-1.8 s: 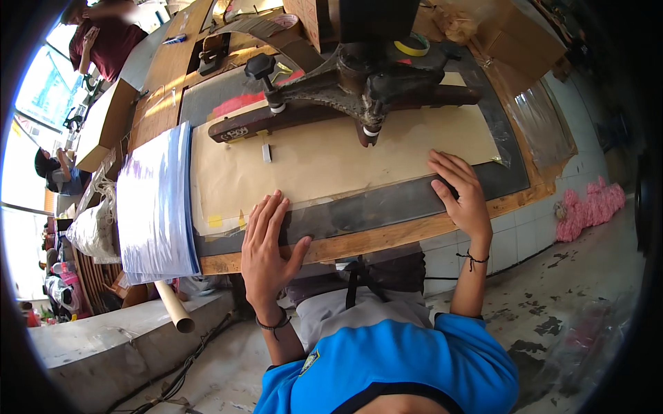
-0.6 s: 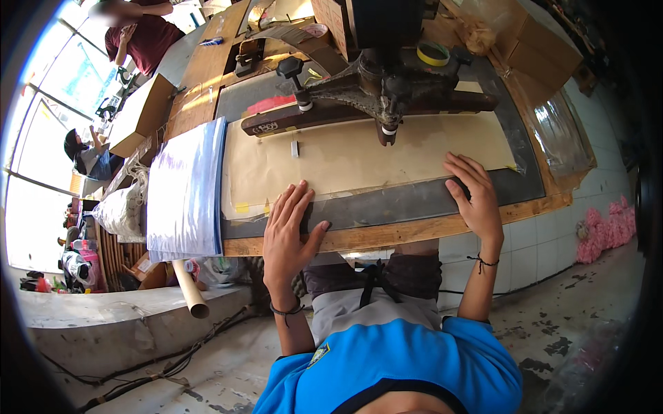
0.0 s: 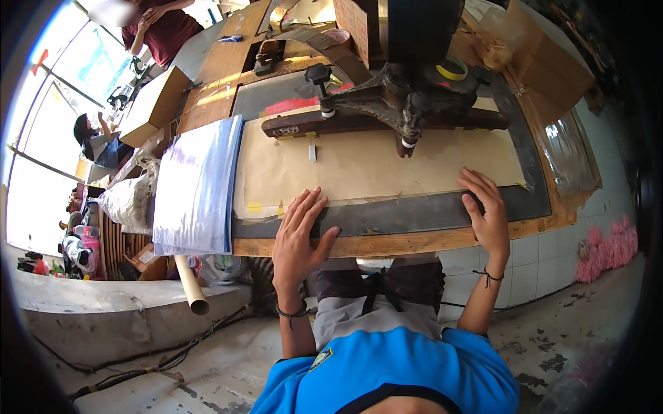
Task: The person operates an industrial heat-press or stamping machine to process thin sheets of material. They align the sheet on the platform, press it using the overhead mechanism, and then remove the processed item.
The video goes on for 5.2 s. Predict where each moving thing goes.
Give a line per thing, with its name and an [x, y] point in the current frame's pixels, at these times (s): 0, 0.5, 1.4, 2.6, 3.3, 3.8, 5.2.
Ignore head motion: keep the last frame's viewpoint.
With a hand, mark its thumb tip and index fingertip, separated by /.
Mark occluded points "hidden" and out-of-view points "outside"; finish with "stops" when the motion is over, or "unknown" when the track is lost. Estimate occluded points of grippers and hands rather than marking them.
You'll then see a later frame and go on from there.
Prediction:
clear plastic sheet: [385, 201] [382, 202] [376, 205] [380, 203] [382, 201] [379, 203] [402, 211]
left hand: [333, 228]/[325, 198] [316, 226]/[318, 218] [318, 220]/[321, 218] [327, 206]/[319, 186] [328, 193]/[318, 174] [322, 194]/[312, 178] [382, 208]/[375, 187]
right hand: [462, 195]/[461, 180] [465, 193]/[463, 183] [468, 192]/[465, 185] [466, 192]/[463, 185] [467, 190]/[466, 184] [466, 189]/[463, 182] [447, 201]/[457, 164]

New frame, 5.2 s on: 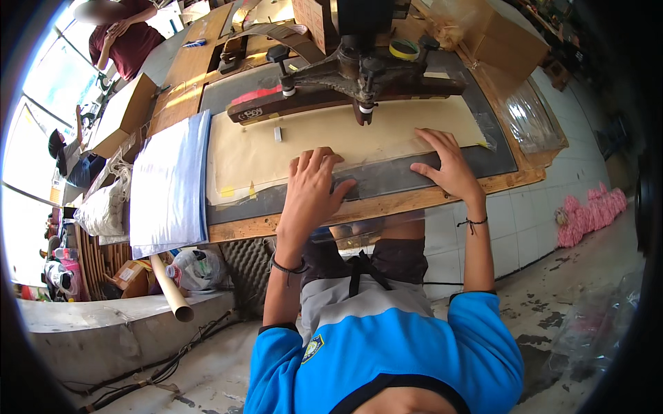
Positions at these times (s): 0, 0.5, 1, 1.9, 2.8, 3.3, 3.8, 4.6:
clear plastic sheet: [368, 174] [387, 186] [525, 166] [540, 120] [532, 117] stops
clear plastic sheet: [169, 186] [169, 186] [169, 186] [169, 186] [169, 186] [166, 181] [170, 176] [350, 203]
left hand: [349, 179]/[340, 159] [362, 197]/[356, 190] [316, 167]/[314, 152] [297, 186]/[294, 175] [200, 182]/[189, 181] [212, 114]/[207, 108] [160, 117]/[162, 113] [376, 158]/[388, 130]
right hand: [412, 167]/[416, 132] [440, 188]/[443, 184] [537, 152]/[532, 146] [544, 133]/[548, 140] [474, 146]/[472, 145] [475, 147]/[473, 146] [477, 146]/[475, 145] [371, 198]/[361, 159]

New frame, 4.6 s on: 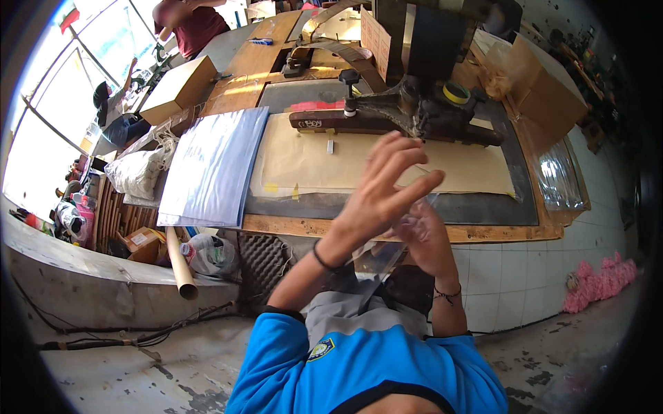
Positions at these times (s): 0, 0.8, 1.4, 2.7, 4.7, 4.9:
clear plastic sheet: [388, 223] [390, 220] [390, 201] [398, 195] [393, 209] [386, 204]
left hand: [416, 190]/[432, 167] [372, 199]/[361, 163] [368, 172]/[357, 142] [360, 157]/[347, 131] [332, 193]/[326, 170] [333, 197]/[329, 178]
right hand: [403, 224]/[401, 189] [441, 199]/[445, 176] [435, 174]/[440, 149] [437, 163]/[442, 144] [456, 184]/[456, 170] [458, 189]/[457, 178]

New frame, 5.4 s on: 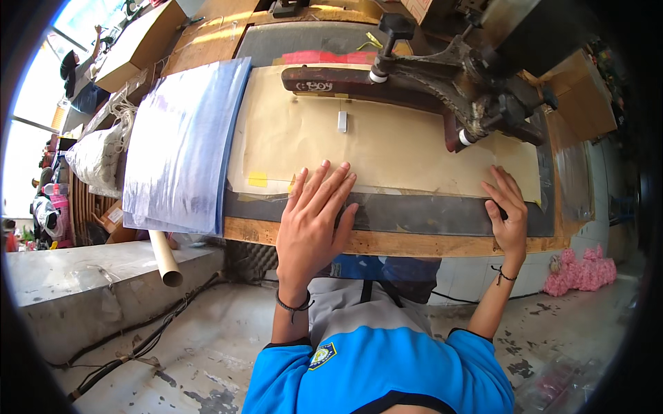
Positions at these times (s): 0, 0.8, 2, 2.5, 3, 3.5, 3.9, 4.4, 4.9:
left hand: [349, 205]/[352, 176] [353, 207]/[354, 173] [336, 198]/[341, 174] [336, 192]/[337, 171] [337, 194]/[336, 179] unknown
right hand: [484, 200]/[483, 182] [488, 196]/[486, 179] [492, 193]/[489, 181] [488, 191]/[486, 178] [489, 196]/[488, 181] [491, 194]/[488, 181] [491, 192]/[489, 182] [491, 193]/[489, 182] [495, 205]/[493, 197]

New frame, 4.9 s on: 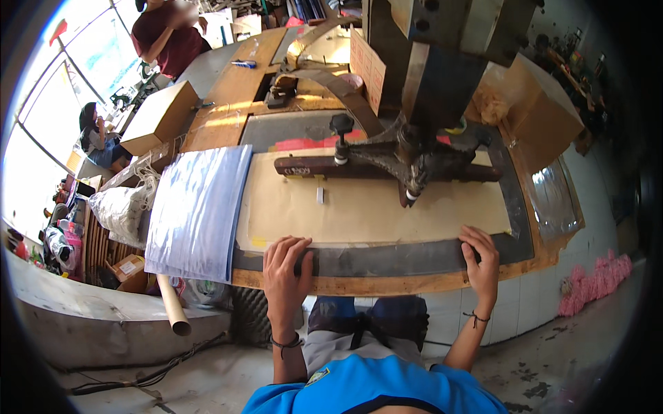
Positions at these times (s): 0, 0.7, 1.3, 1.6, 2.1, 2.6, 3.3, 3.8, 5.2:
clear plastic sheet: [381, 246] [380, 243] [382, 244] [381, 244] [381, 245] [381, 245] [382, 246] [379, 246] [396, 240]
left hand: [308, 254]/[307, 240] [304, 254]/[306, 245] [303, 255]/[306, 246] [304, 254]/[307, 246] [304, 255]/[307, 247] [305, 254]/[307, 247] [308, 253]/[310, 245] [319, 257]/[320, 234] [373, 228]/[373, 207]
right hand: [464, 243]/[462, 238] [463, 242]/[462, 237] [464, 243]/[461, 237] [464, 242]/[461, 238] [464, 242]/[462, 237] [464, 242]/[461, 237] [463, 241]/[461, 235] [428, 248]/[432, 225] [447, 224]/[448, 211]

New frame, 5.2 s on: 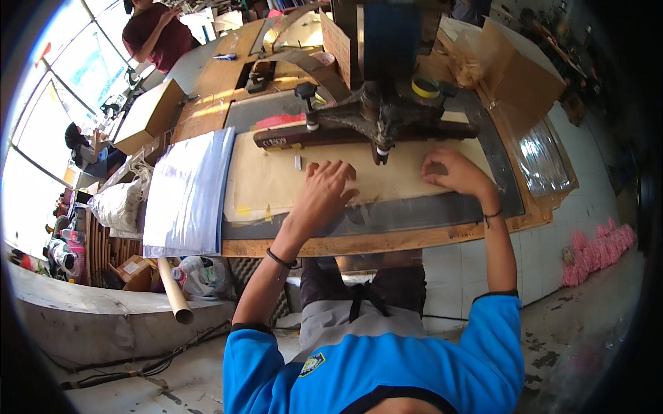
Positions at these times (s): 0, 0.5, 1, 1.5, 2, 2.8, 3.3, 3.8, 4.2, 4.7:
clear plastic sheet: [378, 202] [366, 211] [366, 215] [366, 217] [367, 220] [369, 218] [371, 209] [367, 207] [363, 209] [359, 212]
left hand: [353, 191]/[352, 171] [357, 218]/[354, 187] [332, 219]/[328, 188] [321, 220]/[322, 191] [365, 218]/[358, 187] [341, 216]/[330, 186] [335, 196]/[321, 167] [329, 208]/[319, 180] [319, 209]/[312, 185] [319, 229]/[314, 199]
right hand: [428, 184]/[428, 171] [392, 210]/[386, 188] [409, 214]/[410, 179] [414, 209]/[418, 174] [395, 212]/[402, 177] [420, 199]/[424, 172] [413, 183]/[418, 159] [416, 182]/[419, 162] [435, 198]/[434, 186] [424, 201]/[424, 181]

